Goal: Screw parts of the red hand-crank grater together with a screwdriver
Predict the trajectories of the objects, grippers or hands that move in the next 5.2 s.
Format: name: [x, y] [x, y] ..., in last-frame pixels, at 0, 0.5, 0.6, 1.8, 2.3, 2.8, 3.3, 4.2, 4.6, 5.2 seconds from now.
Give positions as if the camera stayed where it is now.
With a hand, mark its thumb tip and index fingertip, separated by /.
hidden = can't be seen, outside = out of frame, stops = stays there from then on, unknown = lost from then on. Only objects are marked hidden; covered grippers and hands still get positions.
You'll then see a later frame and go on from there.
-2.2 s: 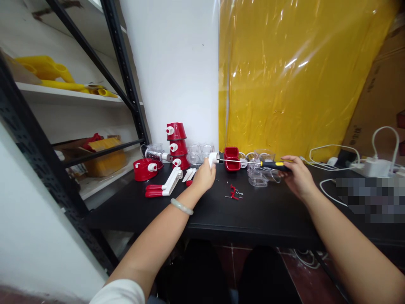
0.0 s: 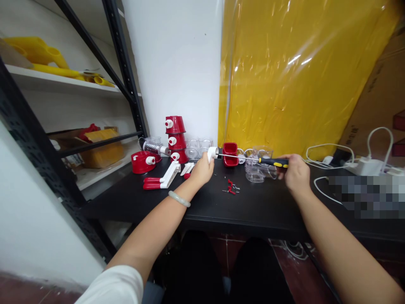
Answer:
black and yellow screwdriver: [259, 160] [259, 160] [258, 159] [257, 159] [256, 162] [258, 159] [252, 168] [244, 178] stops
white crank handle with red grip: [211, 156] [211, 156] [211, 156] [209, 155] [208, 154] [209, 155] [216, 167] [208, 156] [208, 158] [211, 159]
left hand: [212, 160]/[210, 158] [212, 160]/[210, 158] [212, 160]/[210, 158] [211, 159]/[209, 157] [211, 159]/[209, 157] [211, 159]/[209, 157] [217, 169]/[221, 160] [211, 155]/[211, 158] [212, 157]/[211, 159] [217, 162]/[211, 159]
right hand: [290, 154]/[279, 159] [285, 153]/[279, 158] [280, 155]/[281, 157] [280, 156]/[276, 156] [279, 155]/[273, 159] [272, 159]/[274, 160] [264, 165]/[266, 166] [256, 183]/[259, 181] stops

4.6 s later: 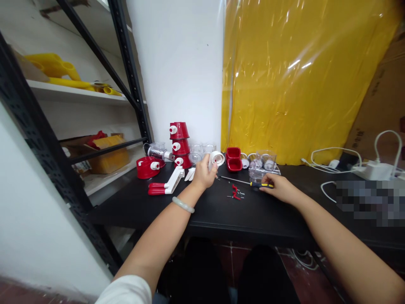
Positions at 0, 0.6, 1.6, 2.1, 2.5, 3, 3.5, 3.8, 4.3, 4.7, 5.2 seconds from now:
black and yellow screwdriver: [249, 183] [250, 184] [259, 187] [264, 189] stops
white crank handle with red grip: [213, 163] [216, 164] [218, 168] [220, 167] [218, 165] [222, 165] [227, 167] [226, 165] [225, 163] [222, 166] [223, 175]
left hand: [217, 162]/[216, 164] [221, 166]/[215, 164] [222, 171]/[218, 168] [222, 172]/[219, 169] [221, 169]/[218, 166] [225, 166]/[225, 168] [230, 170]/[228, 161] [229, 167]/[225, 161] [227, 164]/[225, 160] [223, 161]/[225, 164] [225, 161]/[229, 168]
right hand: [261, 188]/[264, 185] [261, 189]/[264, 186] [227, 168]/[224, 169] [229, 170]/[228, 170] [232, 178]/[231, 180] [227, 171]/[226, 177] [230, 166]/[231, 169] [230, 162]/[233, 169] [231, 160]/[234, 168] [235, 162]/[234, 168] [230, 167]/[230, 167]

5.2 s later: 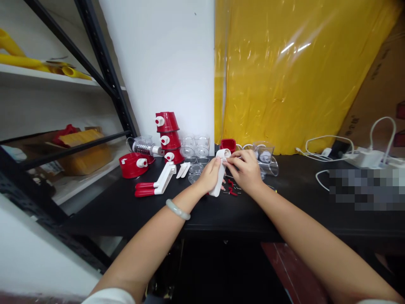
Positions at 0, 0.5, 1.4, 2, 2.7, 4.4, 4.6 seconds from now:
white crank handle with red grip: [219, 171] [218, 170] [217, 155] [206, 159] [203, 158] [177, 155] [183, 160]
white crank arm cover: hidden hidden [227, 162] [228, 165] [224, 150] hidden hidden
left hand: [220, 156]/[225, 163] [220, 155]/[223, 162] [219, 154]/[212, 149] [220, 159]/[212, 155] [218, 158]/[213, 151] [175, 139]/[180, 144] unknown
right hand: [226, 163]/[226, 163] [227, 162]/[230, 162] [235, 149]/[240, 159] [238, 154]/[241, 160] [230, 160]/[229, 150] unknown

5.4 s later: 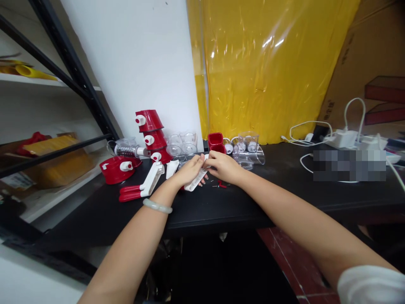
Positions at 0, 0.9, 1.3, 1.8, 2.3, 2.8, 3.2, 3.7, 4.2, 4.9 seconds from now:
white crank handle with red grip: [197, 176] [197, 175] [196, 175] [198, 171] [200, 171] [202, 167] [200, 166] [203, 171] [201, 175] [202, 177]
left hand: [208, 155]/[207, 165] [209, 158]/[210, 163] [210, 158]/[208, 163] [206, 154]/[205, 161] [207, 156]/[209, 158] [208, 161]/[207, 153] [206, 156]/[206, 162] [209, 159]/[212, 160] [211, 162]/[211, 169] [214, 166]/[214, 165]
right hand: [208, 169]/[204, 169] [207, 169]/[206, 170] [207, 169]/[205, 171] [204, 169]/[207, 166] [204, 168]/[207, 164] [207, 169]/[208, 167] [210, 160]/[213, 154] [208, 163]/[207, 151] [212, 169]/[206, 160] [212, 175]/[208, 167]

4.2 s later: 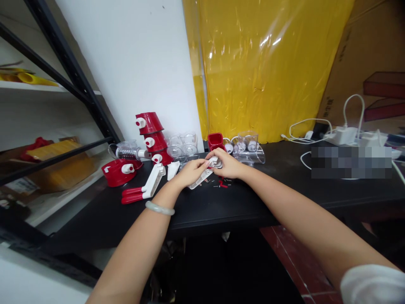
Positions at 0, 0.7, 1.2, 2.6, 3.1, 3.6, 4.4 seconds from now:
white crank handle with red grip: [202, 175] [203, 178] [202, 174] [140, 168] [140, 175] [139, 183] [138, 184]
left hand: [212, 163]/[212, 169] [215, 166]/[215, 165] [211, 161]/[212, 164] [152, 163]/[146, 166] unknown
right hand: [213, 169]/[207, 160] [213, 175]/[209, 167] [212, 167]/[208, 159] [214, 148]/[212, 156] stops

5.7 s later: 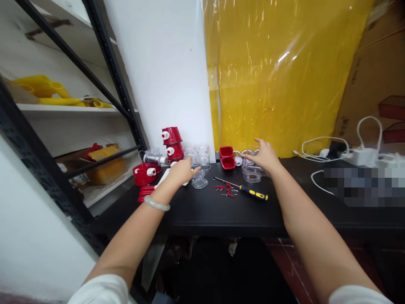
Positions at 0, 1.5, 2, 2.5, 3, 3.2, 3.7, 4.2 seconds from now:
black and yellow screwdriver: [242, 188] [242, 188] [242, 188] [242, 188] [242, 188] [242, 188] [232, 187] [246, 171]
clear plastic grater housing: [254, 166] [241, 180] [216, 158] [219, 159] [223, 157] [215, 156] [213, 160] [206, 159]
left hand: [199, 168]/[190, 163] [236, 186]/[229, 152] unknown

